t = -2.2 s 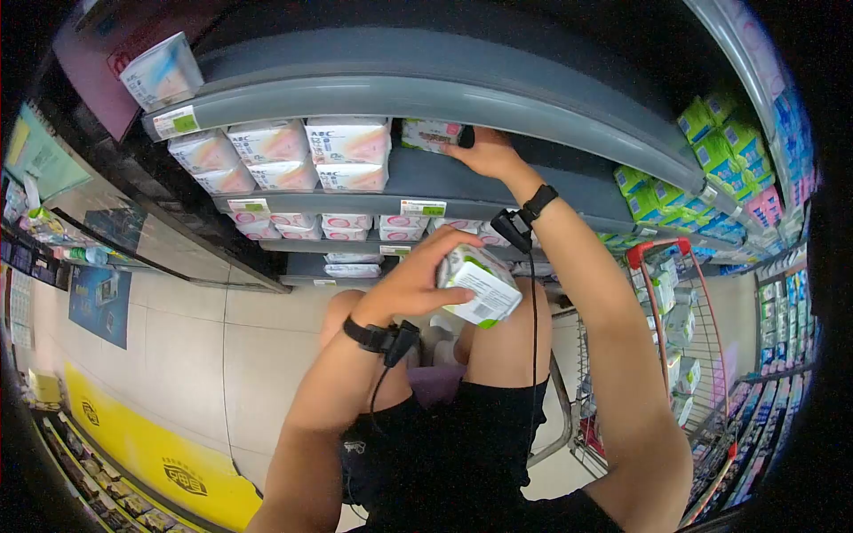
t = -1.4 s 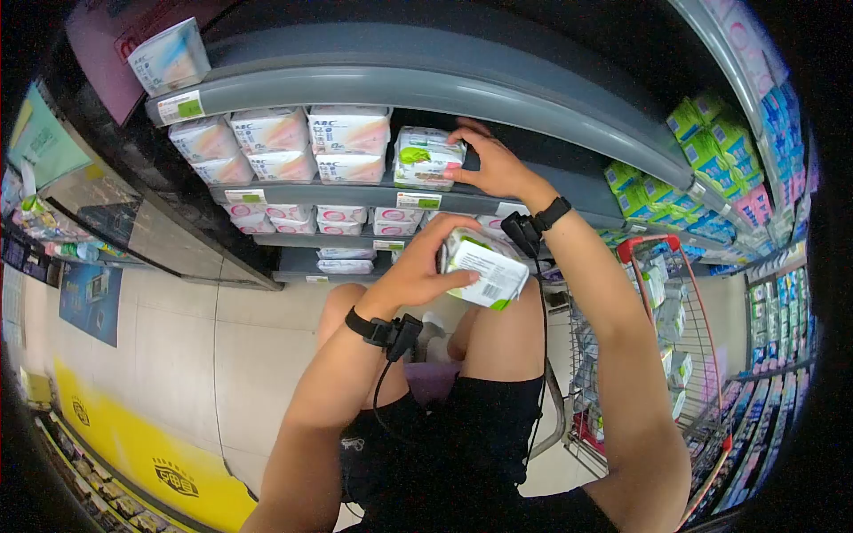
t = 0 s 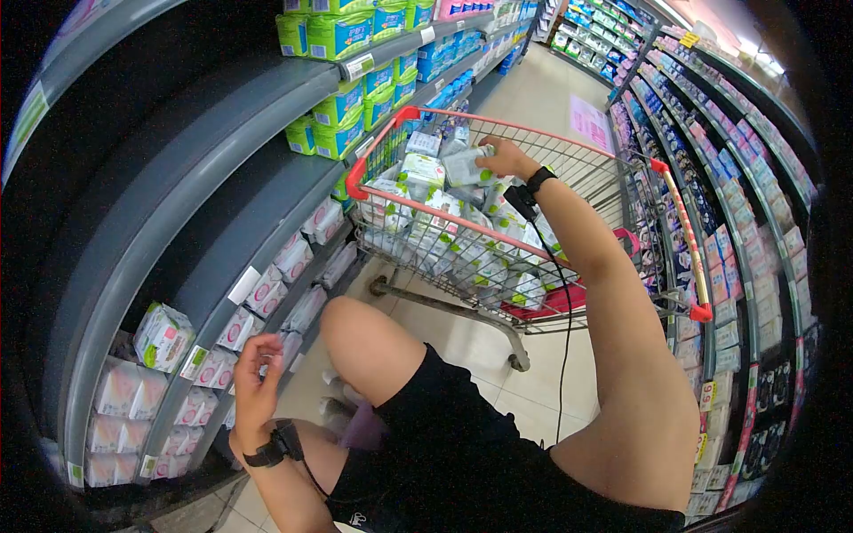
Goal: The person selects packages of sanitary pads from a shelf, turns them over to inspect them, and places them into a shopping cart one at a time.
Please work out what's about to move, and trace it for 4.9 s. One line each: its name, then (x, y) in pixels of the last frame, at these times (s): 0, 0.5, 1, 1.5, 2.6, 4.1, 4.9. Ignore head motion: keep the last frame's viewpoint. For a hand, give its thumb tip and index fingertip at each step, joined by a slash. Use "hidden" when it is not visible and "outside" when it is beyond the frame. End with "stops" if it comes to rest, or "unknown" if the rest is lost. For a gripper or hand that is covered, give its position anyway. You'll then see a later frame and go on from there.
white and green sanitary pad pack: (467, 167) (476, 167) (464, 173) (474, 191) hidden hidden hidden
white and pastel pink sanitary pad pack: (147, 393) (147, 393) (147, 393) (147, 393) (147, 393) (133, 378) (155, 406)
left hand: (281, 355)/(277, 341) (273, 370)/(268, 352) (279, 374)/(270, 356) (279, 378)/(270, 358) outside (123, 368)/(97, 413) (166, 418)/(119, 447)
right hand: (475, 163)/(482, 147) (491, 166)/(499, 170) (469, 186)/(472, 148) (463, 179)/(479, 161) (342, 353)/(359, 329) (362, 373)/(385, 350) (329, 384)/(342, 365)

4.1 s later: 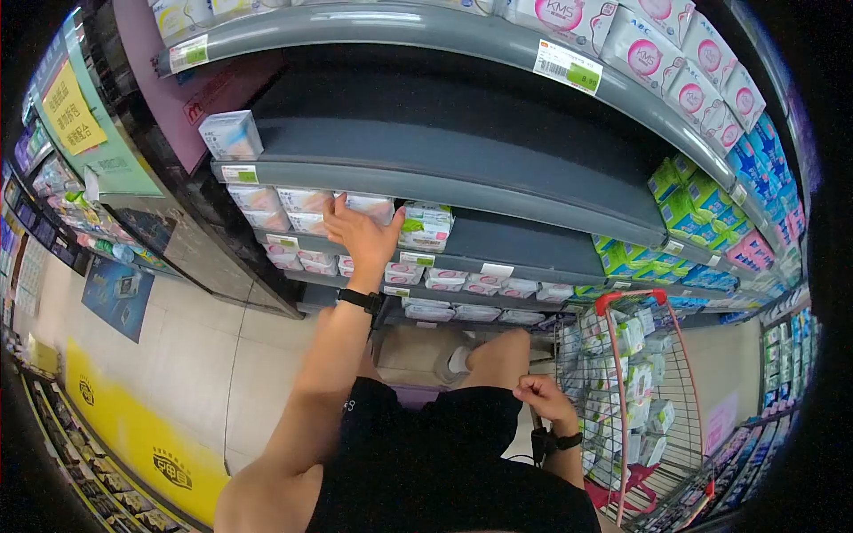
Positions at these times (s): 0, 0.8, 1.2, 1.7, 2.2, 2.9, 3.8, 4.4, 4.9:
white and pastel pink sanitary pad pack: (369, 209) (360, 242) (415, 339) (433, 367) (413, 358) (429, 378) (437, 342) stops
left hand: (397, 209)/(338, 194) (385, 266)/(332, 231) (435, 359)/(402, 314) (450, 380)/(445, 322) (448, 353)/(435, 326) (434, 377)/(425, 346) (424, 338)/(422, 302) (421, 333)/(423, 321) (421, 339)/(417, 326)
right hand: (511, 392)/(532, 397) (492, 376)/(509, 378) (428, 354)/(443, 314) (483, 334)/(454, 340) (478, 344)/(466, 342) (445, 385)/(442, 339) (471, 342)/(479, 314) (474, 338)/(482, 315) (479, 339)/(479, 320)

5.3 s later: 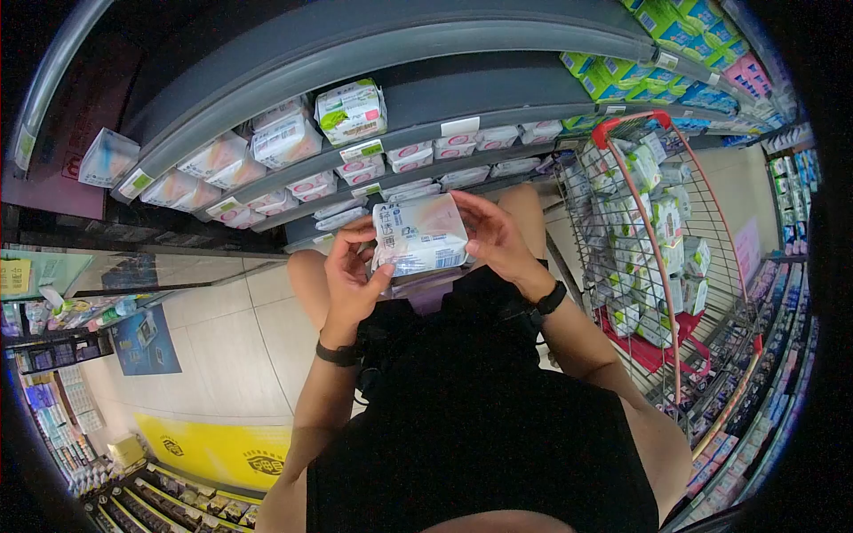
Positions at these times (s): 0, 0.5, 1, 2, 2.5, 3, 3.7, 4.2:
white and pastel pink sanitary pad pack: (420, 235) (414, 229) (413, 230) (422, 257) (438, 272) (441, 278) (423, 259) (444, 260)
left hand: (392, 260)/(374, 233) (387, 243)/(375, 229) (383, 240)/(376, 231) (395, 267)/(394, 228) (433, 316)/(420, 246) (461, 312)/(417, 255) (475, 323)/(444, 234) (470, 284)/(450, 233)
right hand: (463, 244)/(454, 191) (451, 249)/(452, 195) (448, 252)/(452, 198) (458, 300)/(435, 206) (440, 309)/(447, 242) (447, 313)/(450, 250) (471, 234)/(466, 208) (507, 305)/(504, 256)

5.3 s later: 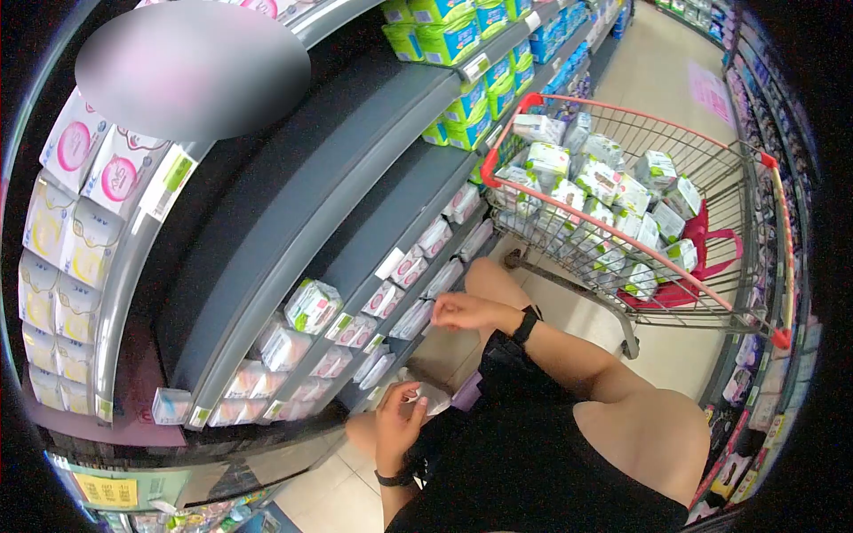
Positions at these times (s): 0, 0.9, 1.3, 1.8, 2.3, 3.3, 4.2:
white and pastel pink sanitary pad pack: (247, 378) (248, 381) (249, 378) (249, 379) (326, 393) (426, 415) (452, 387)
left hand: (423, 398)/(415, 386) (262, 385)/(222, 373) (261, 388)/(227, 371) (257, 390)/(234, 373) (322, 419)/(282, 410) (462, 434)/(391, 409) (465, 401)/(420, 386)
right hand: (434, 322)/(435, 321) (467, 346)/(462, 328) (476, 346)/(473, 328) (470, 349)/(466, 330) (441, 374)/(432, 361) (454, 440)/(412, 394) (462, 399)/(436, 359)

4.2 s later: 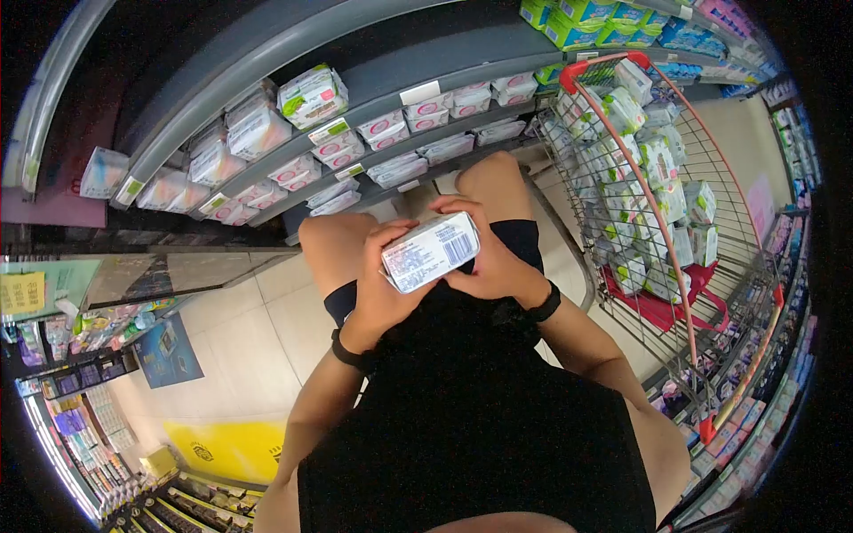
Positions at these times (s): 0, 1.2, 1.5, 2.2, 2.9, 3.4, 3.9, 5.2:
white and pastel pink sanitary pad pack: (431, 252) (364, 211) (370, 221) (363, 226) (376, 221) (383, 221) (391, 231) (389, 224)
left hand: (442, 274)/(403, 230) (379, 231)/(339, 193) (373, 230)/(345, 201) (384, 245)/(339, 199) (385, 246)/(351, 200) (389, 242)/(360, 196) (396, 252)/(368, 211) (428, 344)/(456, 298)
right hand: (443, 270)/(442, 207) (377, 209)/(363, 171) (394, 222)/(362, 184) (381, 252)/(360, 184) (401, 241)/(377, 191) (406, 236)/(387, 192) (412, 241)/(393, 204) (407, 229)/(386, 191)

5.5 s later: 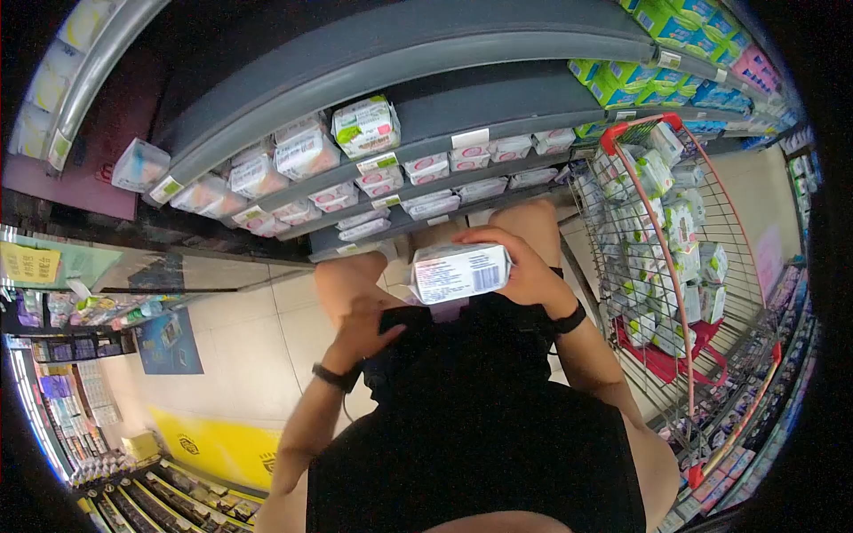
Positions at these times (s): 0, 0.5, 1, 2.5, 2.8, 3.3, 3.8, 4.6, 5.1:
white and pastel pink sanitary pad pack: (460, 272) (447, 247) (465, 246) (449, 251) (446, 250) (465, 246) (457, 247) (440, 283) (431, 279)
left hand: (398, 335)/(383, 293) (367, 352)/(342, 352) (369, 350)/(341, 344) (371, 346)/(347, 341) (372, 348)/(348, 344) (368, 345)/(349, 343) (349, 330)/(346, 334) (449, 310)/(417, 261) (439, 299)/(400, 264)
right hand: (473, 286)/(463, 240) (457, 276)/(452, 214) (473, 278)/(473, 222) (460, 278)/(457, 228) (457, 276)/(452, 229) (472, 274)/(474, 227) (467, 276)/(468, 226) (454, 304)/(440, 254) (456, 283)/(442, 247)

